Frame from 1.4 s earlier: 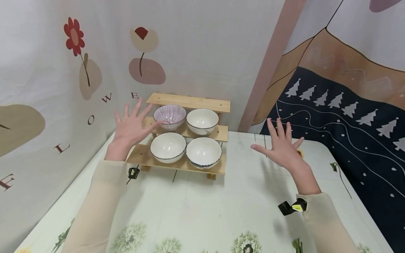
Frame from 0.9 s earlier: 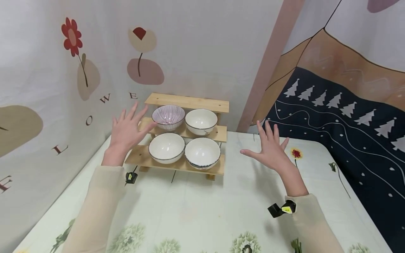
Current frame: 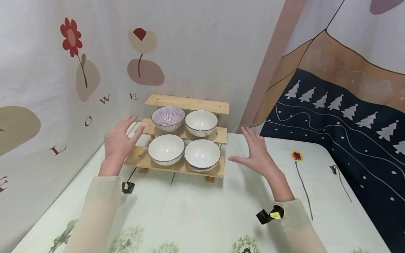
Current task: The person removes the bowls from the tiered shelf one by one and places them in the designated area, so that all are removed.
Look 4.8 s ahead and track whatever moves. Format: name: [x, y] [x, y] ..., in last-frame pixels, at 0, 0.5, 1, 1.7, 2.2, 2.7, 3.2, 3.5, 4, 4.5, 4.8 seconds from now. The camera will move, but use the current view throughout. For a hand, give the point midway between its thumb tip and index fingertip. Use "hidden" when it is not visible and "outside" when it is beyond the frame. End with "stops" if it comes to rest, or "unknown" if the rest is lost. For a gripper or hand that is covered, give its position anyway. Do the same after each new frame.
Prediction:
left hand: [133, 121] [130, 128] [130, 132] [132, 140] [130, 142] [131, 145] [131, 145] [132, 145] [132, 145] [133, 145] [132, 142]
right hand: [230, 142] [227, 142] [223, 145] [217, 150] [213, 152] [209, 155] [208, 156] [207, 154] [209, 152] stops

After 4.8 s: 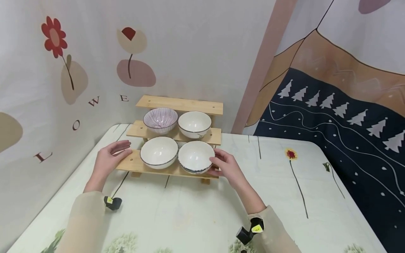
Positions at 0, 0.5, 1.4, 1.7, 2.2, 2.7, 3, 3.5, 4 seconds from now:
white bowl with blue pattern: [196, 157] [197, 158] [198, 159] [201, 158] [206, 159] [212, 158] [215, 157] [221, 156] [226, 154]
left hand: [124, 145] [122, 134] [124, 128] stops
right hand: [205, 154] [205, 155] [207, 155] [211, 155] [217, 155] [222, 155] [225, 154] [231, 153] [236, 151]

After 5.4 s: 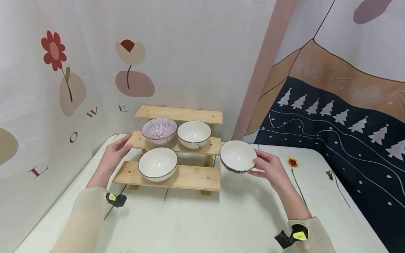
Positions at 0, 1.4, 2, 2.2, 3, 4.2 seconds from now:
right hand: [248, 154] [253, 155] [252, 157] [252, 158] [250, 161] [250, 162]

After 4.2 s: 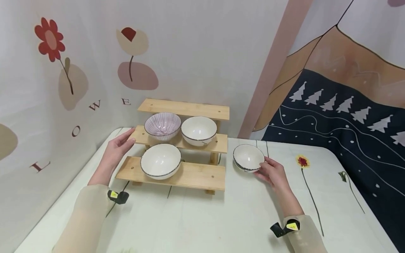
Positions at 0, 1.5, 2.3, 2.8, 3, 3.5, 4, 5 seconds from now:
right hand: [257, 161] [257, 160] [259, 159] [262, 157] [262, 157] [261, 157] [256, 158] [247, 161]

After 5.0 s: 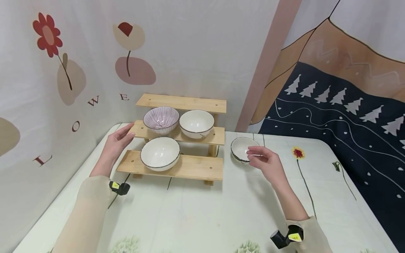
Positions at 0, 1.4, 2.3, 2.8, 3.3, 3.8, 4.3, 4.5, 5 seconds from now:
right hand: [244, 153] [216, 155] [206, 157] [198, 158] [190, 159] [179, 158] [171, 157] [170, 156] [166, 154]

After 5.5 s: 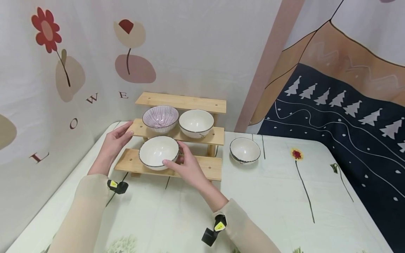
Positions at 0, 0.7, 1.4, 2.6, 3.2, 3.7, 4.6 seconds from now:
white bowl with dark rim: [159, 153] [160, 155] [163, 164] [179, 172] [190, 175] [201, 178] [223, 176]
right hand: [164, 150] [167, 151] [173, 159] [190, 166] [200, 169] [211, 171] [233, 169]

